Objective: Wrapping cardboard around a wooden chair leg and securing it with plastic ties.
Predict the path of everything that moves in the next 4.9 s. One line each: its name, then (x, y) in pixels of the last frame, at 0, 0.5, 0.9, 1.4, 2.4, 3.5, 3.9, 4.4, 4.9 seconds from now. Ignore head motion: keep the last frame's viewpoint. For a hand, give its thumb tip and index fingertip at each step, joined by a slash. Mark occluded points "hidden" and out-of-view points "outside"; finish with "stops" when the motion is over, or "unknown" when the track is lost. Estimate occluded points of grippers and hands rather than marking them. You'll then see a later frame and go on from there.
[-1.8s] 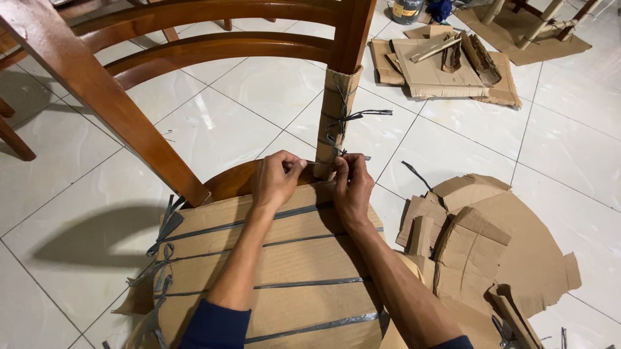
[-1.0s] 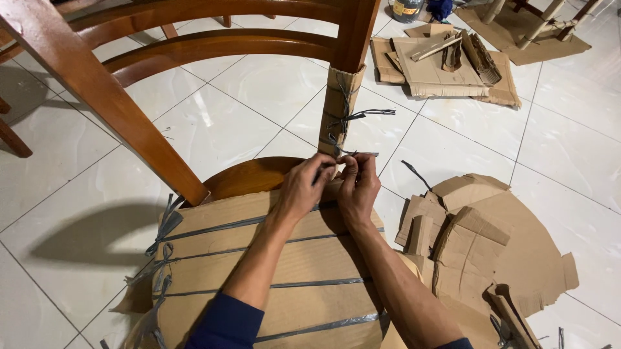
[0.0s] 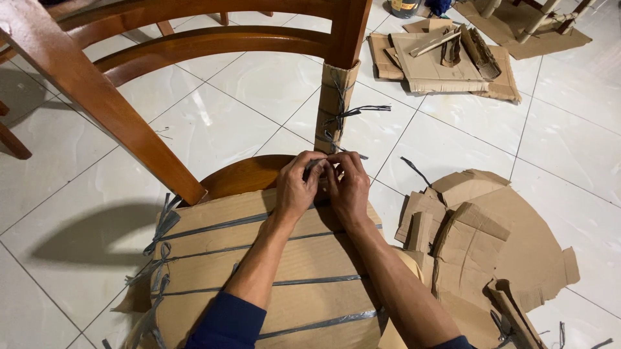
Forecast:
left hand: (321, 160)/(325, 156) (318, 158)/(319, 158) (317, 162)/(319, 164) (334, 162)/(335, 155) (323, 162)/(322, 160) (320, 167)/(324, 163) (321, 166)/(324, 164) stops
right hand: (327, 163)/(327, 160) (339, 159)/(336, 160) (325, 159)/(325, 159) (323, 170)/(321, 176) (329, 161)/(329, 169) (326, 162)/(329, 162) (328, 161)/(332, 160) (333, 159)/(337, 159) (328, 170)/(329, 166)

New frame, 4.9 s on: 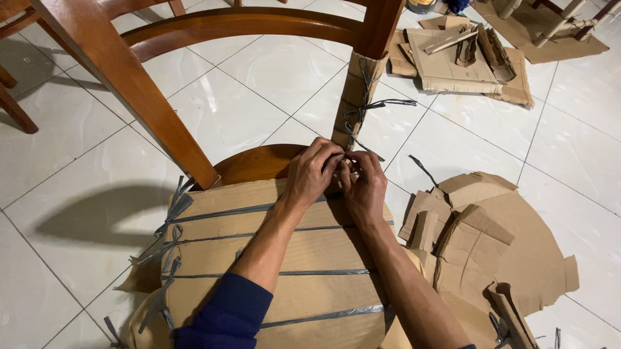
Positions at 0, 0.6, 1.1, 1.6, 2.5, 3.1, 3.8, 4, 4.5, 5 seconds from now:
left hand: (340, 155)/(342, 154) (339, 158)/(333, 158) (341, 160)/(338, 156) (340, 162)/(339, 157) (330, 160)/(325, 154) stops
right hand: (344, 161)/(345, 157) (348, 160)/(347, 159) (347, 161)/(345, 162) (346, 157)/(348, 154) (368, 153)/(366, 158) stops

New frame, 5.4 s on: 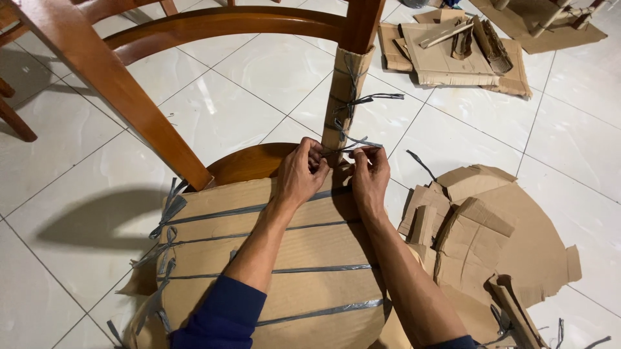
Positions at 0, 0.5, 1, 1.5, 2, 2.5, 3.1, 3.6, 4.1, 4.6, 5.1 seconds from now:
left hand: (322, 162)/(319, 151) (326, 163)/(321, 152) (326, 160)/(322, 153) (330, 164)/(326, 154) (325, 183)/(324, 165) (329, 292)/(316, 250) (330, 290)/(317, 248) (339, 299)/(322, 258) (345, 302)/(328, 263) stops
right hand: (358, 150)/(358, 152) (361, 151)/(371, 145) (389, 148)/(409, 141) (434, 214)/(425, 204) (459, 288)/(449, 270) (356, 316)/(349, 301) (348, 309)/(339, 301) (356, 326)/(346, 317) (362, 329)/(352, 321) stops

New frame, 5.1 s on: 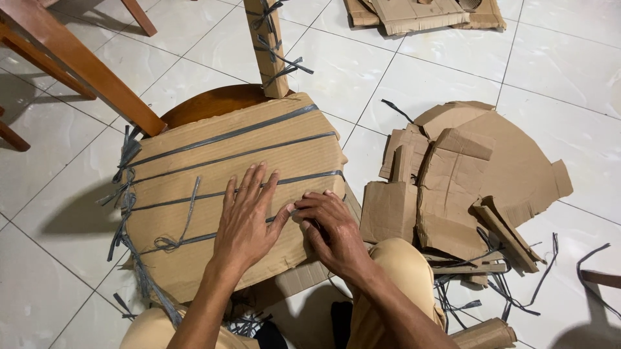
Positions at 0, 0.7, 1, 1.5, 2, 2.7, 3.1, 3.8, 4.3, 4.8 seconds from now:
left hand: (290, 207)/(274, 177) (291, 207)/(275, 177) (290, 206)/(274, 177) (291, 206)/(275, 177) (290, 207)/(275, 177) (290, 207)/(274, 178) (285, 207)/(270, 176) (285, 201)/(269, 172) (276, 207)/(268, 183) outside/(147, 341)
right hand: (303, 221)/(295, 217) (303, 221)/(295, 217) (304, 221)/(295, 217) (303, 221)/(296, 217) (304, 221)/(296, 218) (320, 224)/(312, 217) (406, 267)/(400, 258) (403, 306)/(400, 300) (408, 260)/(404, 254) (220, 217)/(205, 202)

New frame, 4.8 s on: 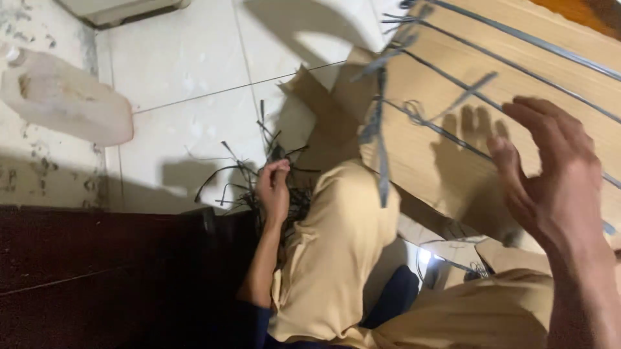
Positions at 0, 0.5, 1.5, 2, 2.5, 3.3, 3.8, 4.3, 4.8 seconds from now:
gray plastic tie: hidden hidden hidden (293, 59) (576, 117) (524, 114) (527, 115) (545, 119) (582, 115)
left hand: (284, 170)/(288, 165) (281, 169)/(278, 167) (329, 199)/(315, 196) (303, 71)/(305, 61) (571, 116)/(581, 113) (457, 57)/(459, 56) (459, 55)/(448, 68) (464, 57)/(454, 71) (523, 72)/(507, 77)
right hand: (510, 144)/(513, 114) (457, 123)/(464, 102) (473, 128)/(481, 118) (502, 126)/(509, 100) (586, 128)/(538, 136) (576, 124)/(544, 138) (576, 124)/(544, 143) (616, 133)/(585, 149) outside

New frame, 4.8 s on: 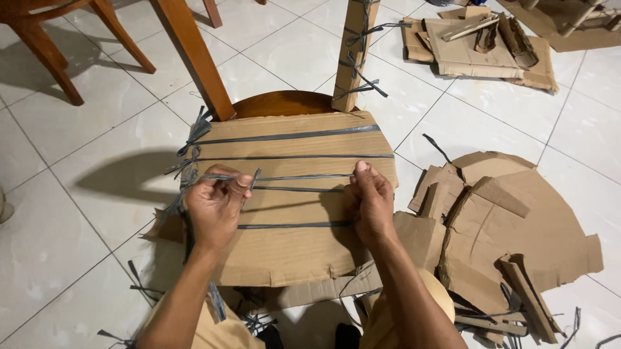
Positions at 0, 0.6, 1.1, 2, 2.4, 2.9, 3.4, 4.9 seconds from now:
gray plastic tie: (303, 177) (300, 192) (316, 201) stops
left hand: (250, 174)/(244, 181) (228, 188)/(230, 195) (273, 216)/(264, 214) stops
right hand: (363, 164)/(358, 180) (352, 172)/(352, 193) (370, 170)/(364, 189) stops

